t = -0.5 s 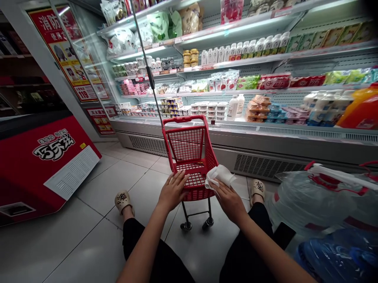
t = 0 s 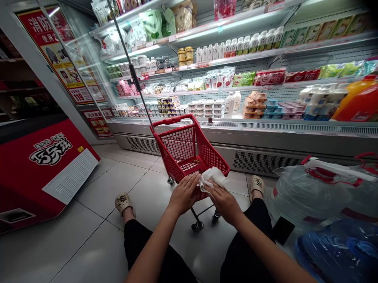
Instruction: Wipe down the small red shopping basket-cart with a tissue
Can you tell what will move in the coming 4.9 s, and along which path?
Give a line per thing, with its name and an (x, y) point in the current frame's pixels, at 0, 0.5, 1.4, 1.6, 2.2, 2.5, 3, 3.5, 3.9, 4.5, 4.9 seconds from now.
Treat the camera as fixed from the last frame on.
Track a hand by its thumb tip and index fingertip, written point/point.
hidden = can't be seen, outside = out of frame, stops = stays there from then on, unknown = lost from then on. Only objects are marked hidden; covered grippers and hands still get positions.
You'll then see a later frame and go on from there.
white tissue: (213, 178) (211, 180) (228, 180) (221, 175) (229, 177) (219, 174) (219, 173) (213, 179) (207, 184) (210, 192) (210, 199)
left hand: (195, 192)/(201, 175) (199, 192)/(201, 171) (189, 182)/(192, 165) (193, 184)/(194, 165) (193, 181)/(194, 164) (195, 183)/(197, 165) (206, 182)/(206, 170) (199, 180)/(203, 180) (203, 179)/(196, 180) (203, 177)/(201, 167) (196, 182)/(197, 174)
right hand: (211, 194)/(203, 182) (208, 196)/(201, 184) (224, 196)/(217, 183) (216, 190)/(210, 177) (224, 193)/(218, 179) (216, 187)/(209, 175) (222, 180)/(216, 172) (214, 189)/(219, 170) (215, 184)/(217, 168) (233, 182)/(220, 170) (220, 184)/(213, 181)

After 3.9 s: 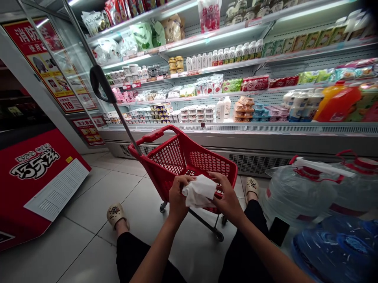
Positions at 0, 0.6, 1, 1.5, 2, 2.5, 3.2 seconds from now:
white tissue: (200, 191) (203, 199) (203, 206) (204, 203) (198, 212) (209, 212) (217, 202)
left hand: (196, 186)/(189, 187) (195, 184)/(193, 173) (188, 189)/(189, 181) (189, 203)/(193, 190) (193, 209)/(194, 201) (194, 213)/(196, 208) (186, 197)/(185, 199)
right hand: (207, 190)/(209, 174) (224, 187)/(212, 175) (212, 190)/(206, 187) (217, 189)/(212, 186) (211, 202)/(205, 196) (221, 194)/(212, 194) (228, 196)/(223, 192)

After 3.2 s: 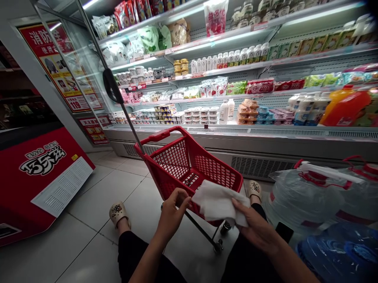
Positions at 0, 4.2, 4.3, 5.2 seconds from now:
white tissue: (220, 204) (227, 178) (235, 180) (224, 184)
right hand: (231, 198)/(226, 194) (225, 196)/(222, 180) (229, 192)/(231, 176) (225, 192)/(219, 177)

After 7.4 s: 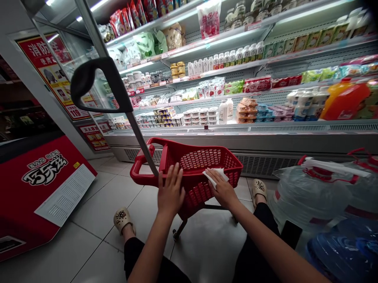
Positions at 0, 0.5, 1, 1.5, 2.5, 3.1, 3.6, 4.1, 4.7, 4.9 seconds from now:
white tissue: (215, 175) (189, 178) (183, 176) (226, 173) (206, 174) (220, 172) (228, 173) (215, 176) (214, 174) (225, 175)
left hand: (183, 186)/(184, 169) (176, 185)/(177, 167) (176, 183)/(175, 167) (179, 187)/(181, 172) (179, 186)/(182, 170) (184, 186)/(185, 168) (190, 188)/(195, 170) (193, 189)/(198, 171) (193, 188)/(198, 170) (188, 186)/(194, 169)
right hand: (208, 182)/(204, 170) (183, 187)/(176, 173) (176, 187)/(167, 172) (221, 179)/(214, 168) (200, 181)/(195, 170) (211, 178)/(207, 168) (221, 179)/(214, 169) (210, 183)/(203, 172) (207, 183)/(202, 170) (218, 179)/(211, 170)

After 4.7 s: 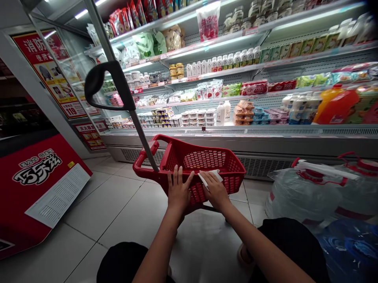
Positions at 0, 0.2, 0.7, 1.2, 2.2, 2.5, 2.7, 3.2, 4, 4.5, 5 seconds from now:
small red shopping cart: (190, 172) (189, 171) (186, 172) (181, 170) (177, 171) (176, 170) (176, 169) (177, 170) (182, 170) stops
white tissue: (210, 176) (220, 177) (210, 180) (227, 187) (216, 181) (217, 183) (209, 196) (216, 184) (206, 178) (200, 199) (196, 196)
left hand: (189, 190)/(194, 171) (184, 188)/(190, 170) (193, 192)/(197, 172) (193, 191)/(190, 172) (199, 189)/(192, 180) (198, 192)/(191, 178) (195, 190)/(189, 178) (179, 193)/(182, 179) (190, 198)/(191, 184) (179, 203)/(185, 187) (187, 198)/(179, 182)
right hand: (203, 184)/(198, 172) (214, 181)/(208, 172) (205, 189)/(199, 175) (220, 193)/(216, 180) (219, 192)/(210, 181) (214, 193)/(208, 186) (207, 209)/(198, 196) (217, 193)/(208, 185) (213, 191)/(203, 181) (212, 213)/(197, 205) (204, 216)/(191, 203)

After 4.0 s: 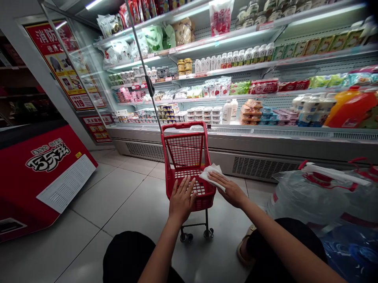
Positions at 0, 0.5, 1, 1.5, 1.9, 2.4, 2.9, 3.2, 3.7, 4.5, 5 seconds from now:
white tissue: (211, 175) (205, 194) (201, 191) (206, 176) (195, 190) (200, 177) (204, 166) (192, 178) (210, 163) (219, 160) (221, 158)
left hand: (195, 192)/(197, 179) (183, 196)/(190, 181) (192, 192)/(185, 177) (202, 194)/(194, 177) (189, 187)/(179, 173) (193, 190)/(181, 174) (193, 191)/(183, 175) (187, 183)/(173, 170) (191, 189)/(189, 175) (185, 191)/(186, 178) (216, 178)/(211, 163)
right hand: (218, 187)/(208, 177) (216, 208)/(202, 199) (208, 210)/(196, 197) (208, 186)/(201, 182) (202, 209)/(190, 197) (204, 192)/(196, 180) (204, 174)/(198, 169) (195, 189)/(187, 179) (212, 174)/(205, 164) (223, 173)/(215, 161) (224, 172)/(215, 160)

